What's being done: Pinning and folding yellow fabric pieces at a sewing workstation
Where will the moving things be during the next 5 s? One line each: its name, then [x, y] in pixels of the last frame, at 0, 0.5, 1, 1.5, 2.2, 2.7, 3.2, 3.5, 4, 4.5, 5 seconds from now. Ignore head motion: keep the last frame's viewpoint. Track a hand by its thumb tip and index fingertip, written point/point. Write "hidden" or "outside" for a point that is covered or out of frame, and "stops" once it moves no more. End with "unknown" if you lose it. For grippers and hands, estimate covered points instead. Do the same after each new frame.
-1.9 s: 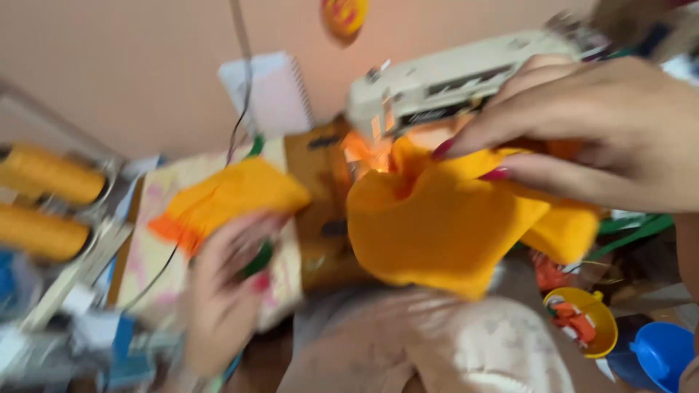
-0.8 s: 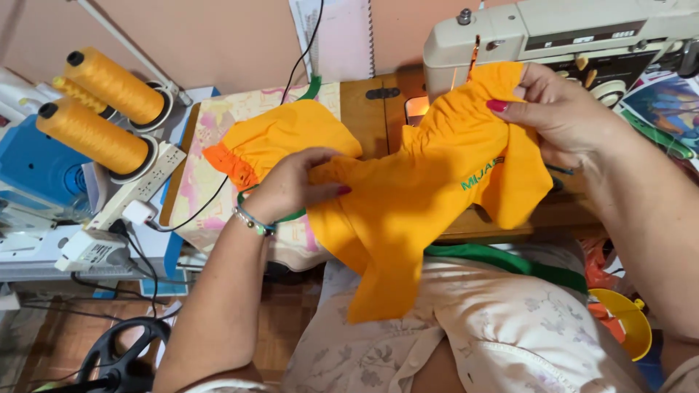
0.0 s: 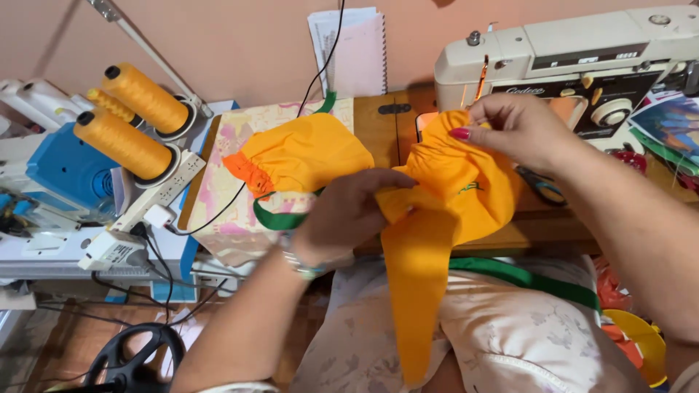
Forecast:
yellow fabric piece with orange cuff and green lettering: [448, 207] [451, 226] [435, 211] [433, 213] [461, 237] [459, 235] [460, 236] [462, 239] [461, 238] [455, 239] [453, 245]
left hand: [389, 210]/[410, 182] [431, 179]/[429, 173] [406, 165]/[398, 181] [383, 148]/[390, 151] [440, 201]/[448, 214] [450, 210]/[434, 226] [451, 214]/[443, 227] [449, 219]/[440, 230] [458, 223]/[436, 237] [459, 239]/[447, 194] [466, 229]/[452, 216]
right hand: [457, 137]/[461, 132] [463, 165]/[458, 152] [424, 263]/[411, 223] [474, 240]/[455, 235] [457, 216]/[457, 199] [461, 215]/[462, 210] [463, 212]/[465, 209] [466, 211]/[469, 213] [471, 200]/[475, 201] [454, 219]/[457, 219] [455, 225]/[453, 226]

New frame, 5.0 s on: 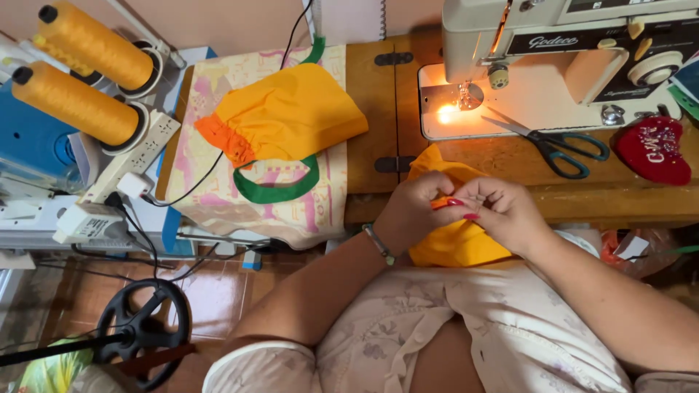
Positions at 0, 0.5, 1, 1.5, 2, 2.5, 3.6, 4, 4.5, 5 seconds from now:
left hand: [469, 209]/[453, 193] [439, 219]/[437, 222] [428, 207]/[434, 206] [422, 201]/[425, 199] [432, 220]/[438, 219] [437, 217]/[433, 221] [446, 217]/[457, 215] [438, 211]/[442, 210] [434, 206]/[433, 211] [433, 206]/[436, 208]
right hand: [457, 203]/[455, 204] [446, 216]/[448, 214] [457, 155]/[453, 154] [436, 187]/[438, 177] [454, 188]/[457, 184] [471, 182]/[473, 181] [448, 199]/[448, 198] [453, 198]/[449, 202] [455, 202]/[446, 205] [450, 211]/[445, 203]

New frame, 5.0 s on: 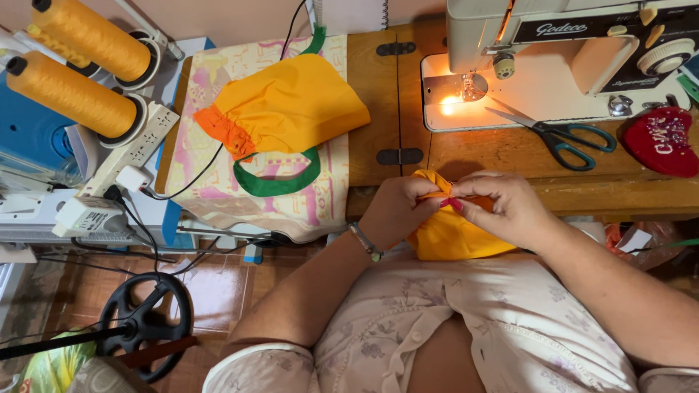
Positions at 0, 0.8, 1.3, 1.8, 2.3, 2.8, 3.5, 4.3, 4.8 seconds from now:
left hand: [439, 200]/[442, 201] [448, 200]/[443, 203] [447, 202]/[435, 201] [454, 202]/[457, 185] [445, 196]/[447, 191] [444, 197]/[447, 190] [455, 215]/[454, 207] [443, 200]/[448, 195] [440, 199]/[446, 194]
right hand: [456, 205]/[451, 196] [456, 196]/[456, 198] [456, 197]/[457, 198] [455, 201]/[455, 200] [453, 202]/[453, 200] [457, 199]/[458, 201] [453, 210]/[457, 209] [454, 208]/[453, 204] [458, 204]/[455, 201]

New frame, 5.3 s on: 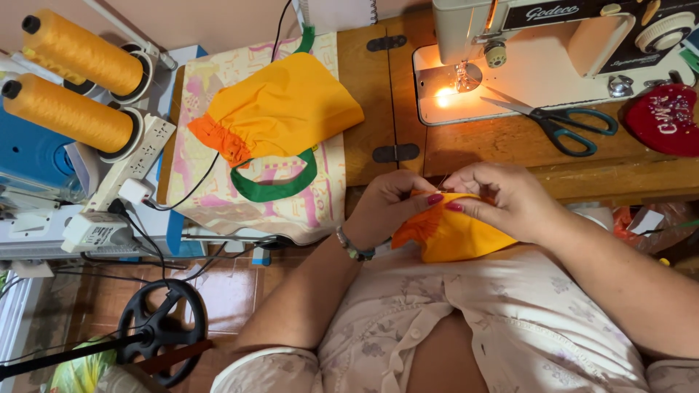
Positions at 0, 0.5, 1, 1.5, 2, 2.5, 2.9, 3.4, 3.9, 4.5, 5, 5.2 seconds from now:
yellow fabric piece with orange cuff and green lettering: [454, 229] [454, 228] [450, 227] [448, 230] [452, 228] [457, 226] [482, 222] [493, 219] [488, 218] [482, 220] [475, 201] [473, 204]
left hand: [438, 197]/[443, 199] [436, 194]/[439, 199] [432, 193]/[439, 195] [433, 207]/[438, 202] [431, 197]/[441, 191] [435, 198]/[438, 193] [434, 197]/[442, 199] [436, 195]/[440, 195] [435, 194]/[438, 192] [432, 186]/[434, 189] [466, 152]/[465, 148] [474, 156]/[470, 151]
right hand: [448, 207]/[448, 190] [452, 204]/[457, 201] [452, 197]/[457, 198] [452, 197]/[458, 204] [449, 207]/[453, 202] [455, 196]/[452, 193] [520, 179]/[516, 170] outside [685, 132]/[694, 131] outside [496, 173]/[506, 178] [486, 171]/[496, 175]

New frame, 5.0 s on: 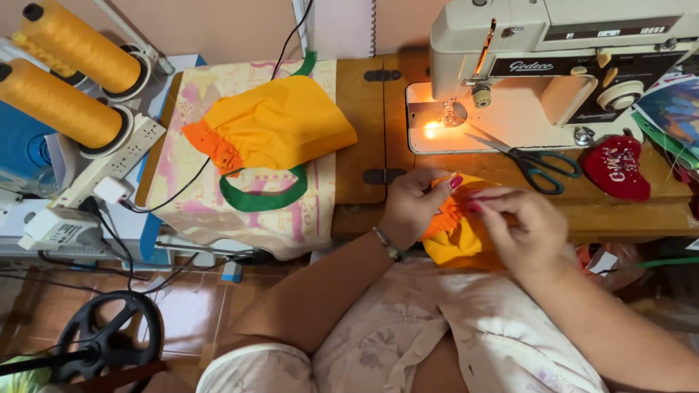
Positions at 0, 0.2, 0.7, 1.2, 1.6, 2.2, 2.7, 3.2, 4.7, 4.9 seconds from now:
left hand: [452, 181]/[451, 178] [459, 185]/[455, 181] [454, 186]/[450, 183] [448, 186]/[446, 180] [445, 191]/[452, 186] [446, 191]/[454, 184] [450, 194]/[453, 185] [445, 193]/[446, 190] [441, 207]/[448, 206] [443, 206]/[450, 205]
right hand: [481, 201]/[489, 206] [471, 199]/[480, 203] [460, 211]/[468, 215] [454, 212]/[460, 216] [447, 211]/[453, 215] [451, 216]/[453, 222] [452, 221]/[457, 225] [456, 221]/[454, 219] [460, 228]/[460, 228] [460, 224]/[461, 224]

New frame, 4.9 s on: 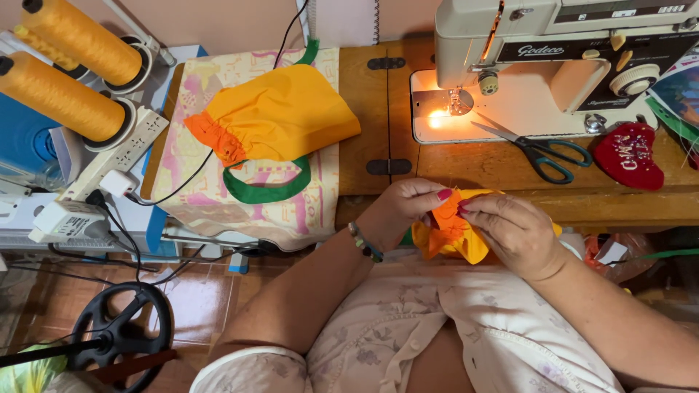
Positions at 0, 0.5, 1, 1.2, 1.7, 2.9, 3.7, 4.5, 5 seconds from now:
yellow fabric piece with orange cuff and green lettering: [461, 226] [460, 236] [458, 237] [459, 238] [457, 235] [456, 236] [460, 237] [487, 223] [481, 221]
left hand: [446, 195]/[453, 194] [448, 205]/[462, 203] [445, 216]/[454, 208] [444, 211]/[452, 207] [437, 210]/[438, 200] [435, 205]/[434, 190] [431, 215]/[436, 214] [437, 202]/[447, 204] [441, 197]/[451, 194]
right hand: [463, 214]/[464, 213] [455, 219]/[459, 194] [462, 216]/[462, 208] [463, 217]/[461, 208] [456, 219]/[457, 209] [454, 216]/[454, 209] [462, 211]/[463, 204] [644, 162]/[649, 155] unknown

